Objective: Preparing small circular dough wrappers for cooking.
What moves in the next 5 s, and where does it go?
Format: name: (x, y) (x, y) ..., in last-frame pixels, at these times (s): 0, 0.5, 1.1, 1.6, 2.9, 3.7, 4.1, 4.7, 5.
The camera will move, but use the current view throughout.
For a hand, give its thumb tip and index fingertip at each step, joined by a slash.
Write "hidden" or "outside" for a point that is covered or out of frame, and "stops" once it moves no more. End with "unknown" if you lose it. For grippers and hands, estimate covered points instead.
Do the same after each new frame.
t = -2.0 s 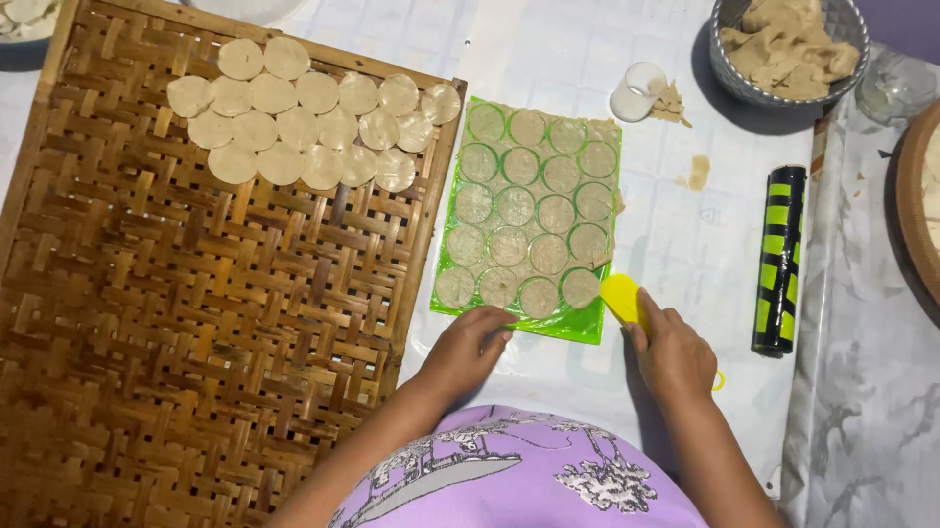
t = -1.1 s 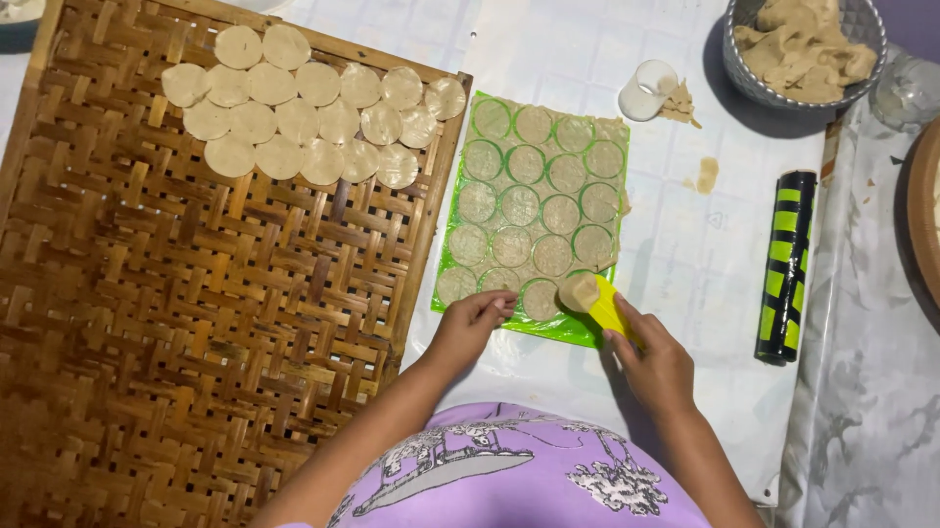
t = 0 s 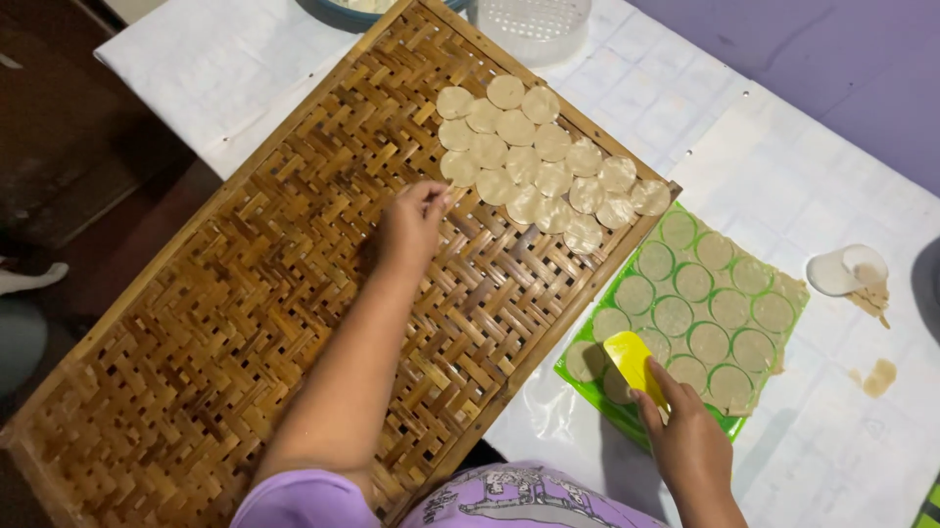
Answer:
yellow plastic spatula: (637, 368) (641, 373) (757, 407) (797, 433) (823, 413) (835, 375) (819, 417) (785, 412) (794, 394)
round dough wrapper: (452, 194) (425, 155) (430, 147) stops
ragged dough trimming: (778, 362) (778, 362) (778, 362) (778, 362) (778, 362) (782, 360) (793, 362) stops
left hand: (443, 202)/(446, 193) (414, 147)/(419, 145) (483, 187)/(478, 160) (584, 325)/(599, 310) (584, 324)/(597, 313) stops
right hand: (635, 398)/(654, 365) (640, 408)/(657, 370) (745, 435)/(775, 414) (748, 428)/(785, 423) (790, 430)/(793, 420) (806, 379)/(814, 373) (814, 442)/(848, 425) (772, 434)/(783, 412) (793, 417)/(797, 399)

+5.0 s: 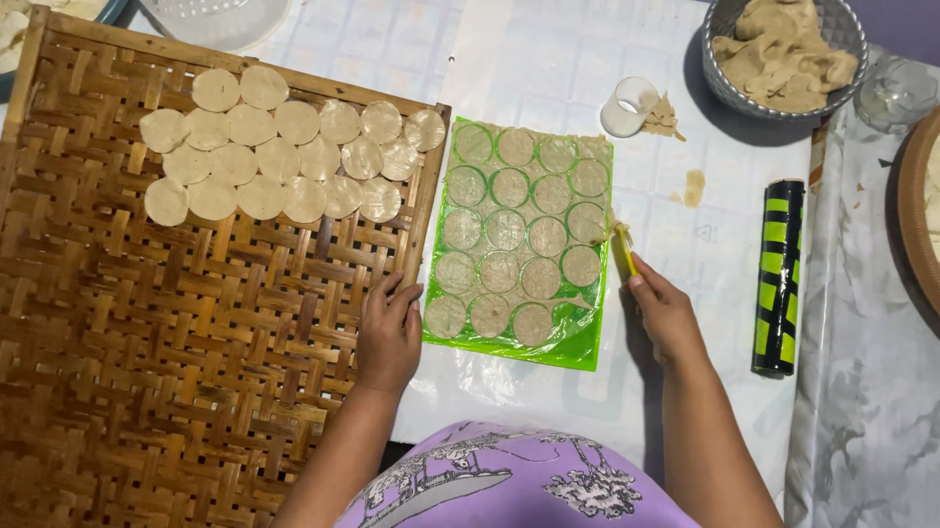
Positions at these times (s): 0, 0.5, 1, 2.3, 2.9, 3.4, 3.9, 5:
yellow plastic spatula: (629, 258) (633, 245) (631, 205) (601, 148) (674, 169) (617, 234) (546, 249) (620, 300)
ragged dough trimming: (620, 230) (620, 214) (617, 179) (580, 128) (662, 125) stops
left hand: (413, 304)/(421, 289) (415, 305)/(422, 289) (416, 303)/(423, 287) (413, 303)/(420, 285) (415, 301)/(422, 285) (466, 304)/(474, 285) (481, 319)/(489, 297) (486, 322)/(496, 299)
right hand: (634, 280)/(634, 260) (633, 263)/(637, 244) (632, 228)/(635, 207) (604, 171)/(606, 149) (697, 170)/(695, 190) (617, 250)/(612, 235) (575, 260)/(560, 240) (615, 319)/(621, 301)

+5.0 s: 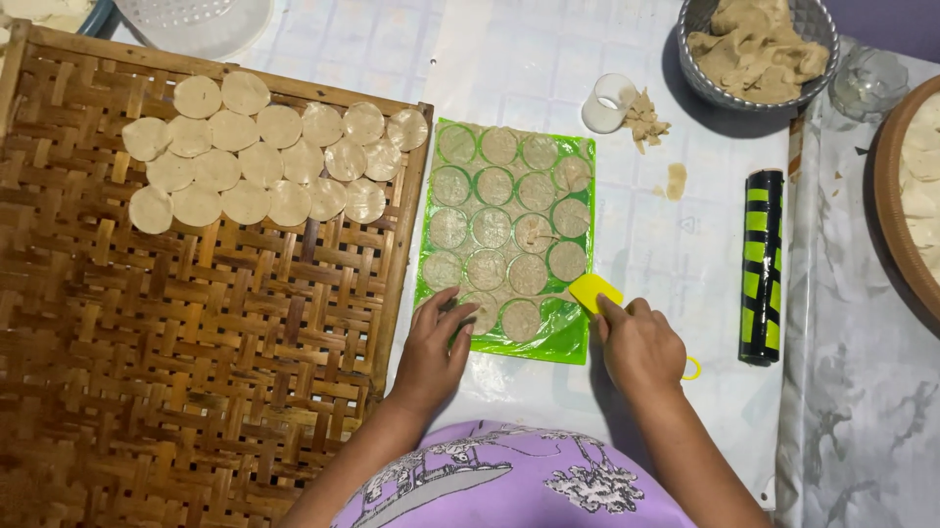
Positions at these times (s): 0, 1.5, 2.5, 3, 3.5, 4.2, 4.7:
yellow plastic spatula: (604, 301) (499, 306) (513, 296) (594, 273) (581, 268) (523, 253) (444, 285)
round dough wrapper: (567, 261) (299, 265) (109, 177) (93, 184) stops
round dough wrapper: (570, 217) (570, 217) (570, 217) (570, 217) (570, 217) (493, 242) (408, 273)
left hand: (470, 327)/(479, 304) (291, 276)/(295, 270) (87, 181)/(91, 170) (242, 228)/(220, 197) (368, 295)/(362, 264) (416, 258)/(463, 270) (391, 278)/(393, 270)
right hand: (600, 321)/(605, 302) (509, 337)/(507, 311) (526, 329)/(522, 304) (594, 296)/(601, 278) (578, 284)/(585, 270) (530, 281)/(524, 256) (455, 311)/(450, 289)

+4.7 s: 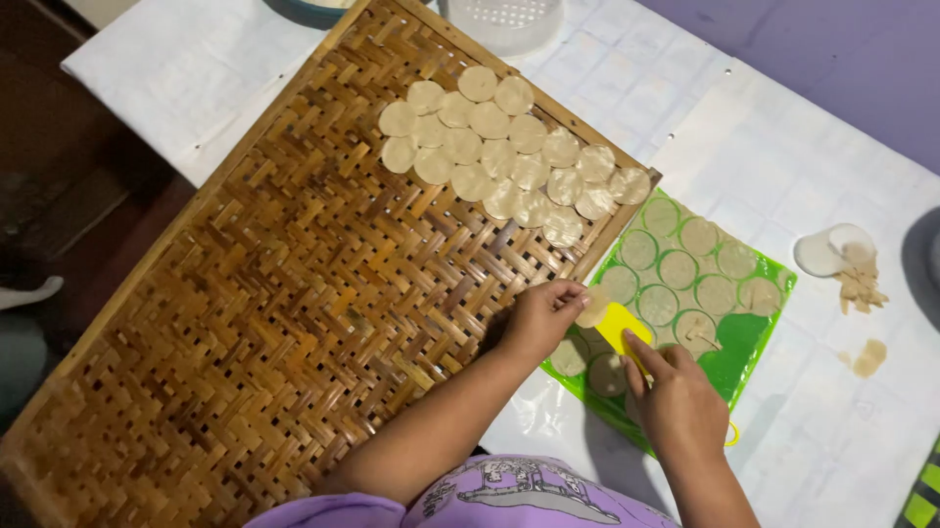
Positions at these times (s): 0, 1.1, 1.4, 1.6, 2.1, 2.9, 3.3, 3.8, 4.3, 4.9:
yellow plastic spatula: (629, 334) (629, 348) (661, 352) (734, 361) (759, 338) (844, 306) (828, 355) (772, 340) (794, 325) (653, 322)
round dough wrapper: (590, 307) (367, 147) stops
round dough wrapper: (759, 296) (759, 296) (759, 296) (759, 296) (759, 296) (759, 296) (759, 296) (759, 296) (770, 292) (604, 297)
left hand: (583, 304)/(585, 298) (343, 139)/(348, 134) (383, 159)/(359, 123) (469, 221)/(459, 192) (546, 297)/(554, 277) (545, 295)/(554, 277) (546, 296)/(553, 279) (544, 296)/(553, 280) (543, 290)/(553, 275) (584, 274)/(599, 281)
right hand: (629, 363)/(631, 341) (632, 380)/(635, 356) (659, 380)/(666, 358) (726, 382)/(736, 369) (749, 358)/(787, 345) (846, 330)/(858, 305) (820, 372)/(833, 360) (766, 353)/(769, 340) (782, 343)/(796, 328) (663, 348)/(657, 320)

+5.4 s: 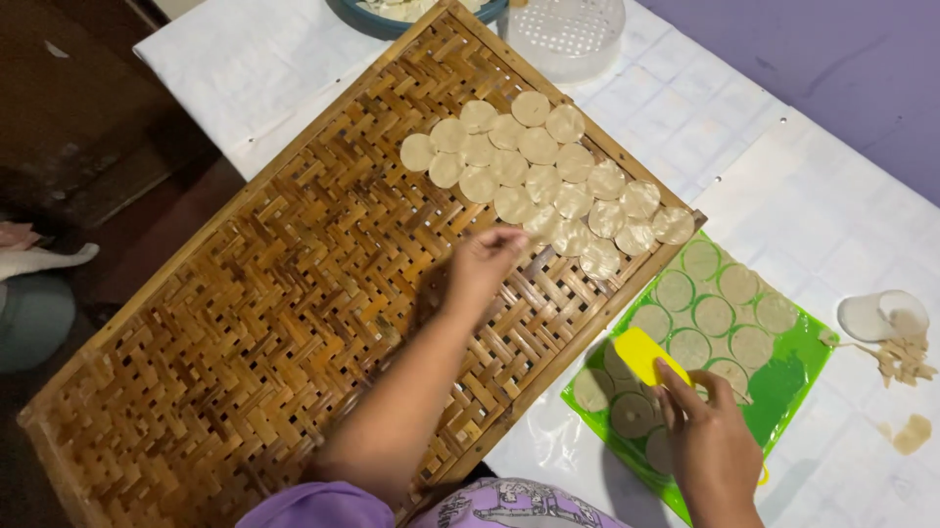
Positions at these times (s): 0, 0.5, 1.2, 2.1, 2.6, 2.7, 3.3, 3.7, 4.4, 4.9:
yellow plastic spatula: (652, 365) (663, 380) (695, 388) (786, 431) (747, 469) (741, 461) (772, 490) (753, 466) (699, 417) (762, 468)
round dough wrapper: (532, 239) (426, 128) (420, 115) (466, 131) stops
small dough scrap: (723, 452) (723, 452) (723, 452) (723, 452) (708, 439) (698, 428) hidden hidden hidden (698, 417)
left hand: (520, 246)/(522, 237) (422, 120)/(425, 116) (417, 120)/(395, 95) (595, 349)/(605, 332) (594, 346)/(606, 333) (593, 347)/(607, 335) (595, 347)/(606, 335) (594, 347)/(606, 335) (593, 345)/(604, 333) (598, 354)/(609, 339)
right hand: (660, 394)/(664, 371) (674, 414)/(676, 387) (700, 420)/(706, 398) (790, 458)/(796, 441) (761, 497)/(758, 485) (751, 489)/(749, 476) (780, 516)/(779, 492) (765, 501)/(776, 477) (706, 455)/(720, 417) (766, 499)/(787, 470)

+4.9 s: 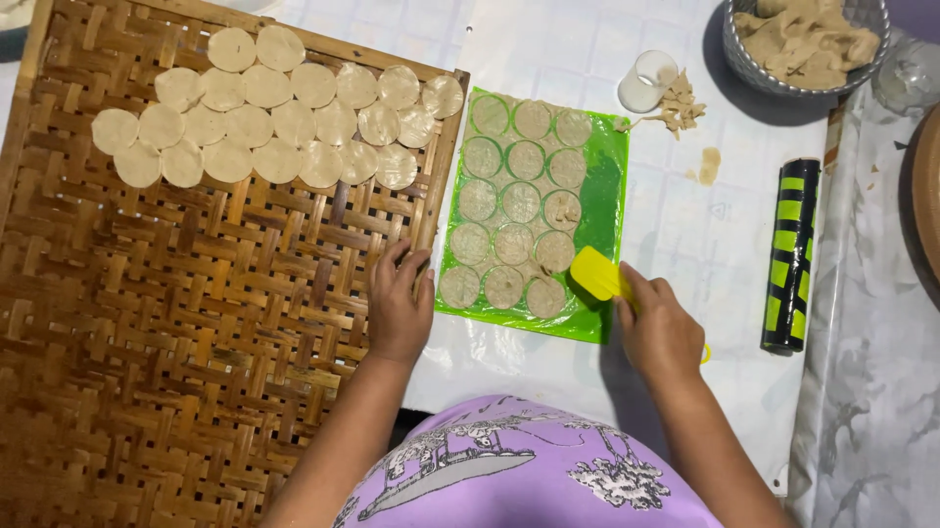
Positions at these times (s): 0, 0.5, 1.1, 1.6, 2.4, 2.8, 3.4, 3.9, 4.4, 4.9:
yellow plastic spatula: (607, 280) (561, 274) (622, 279) (554, 277) (559, 264) (708, 119) (627, 269) (585, 327) (573, 312) (519, 322)
round dough wrapper: (545, 296) (545, 296) (545, 296) (545, 296) (545, 296) (545, 296) (545, 296) (545, 296) (538, 293) (484, 301)
small dough scrap: (545, 270) hidden hidden (498, 261) (531, 245) (695, 96) hidden hidden hidden hidden
left hand: (429, 273)/(430, 253) (534, 297)/(527, 259) (543, 276)/(534, 266) (490, 257)/(488, 253) (474, 265)/(493, 218) (468, 288)/(476, 251) (483, 294)/(498, 266) (489, 310)/(502, 283) (476, 303)/(486, 286) (467, 299)/(467, 295)
right hand: (619, 303)/(624, 269) (578, 300)/(580, 266) (630, 300)/(640, 268) (570, 299)/(570, 269) (561, 290)/(568, 254) (710, 144)/(712, 120) (631, 295)/(632, 277) (587, 353)/(587, 334) (579, 342)/(576, 319) (536, 351)/(529, 327)

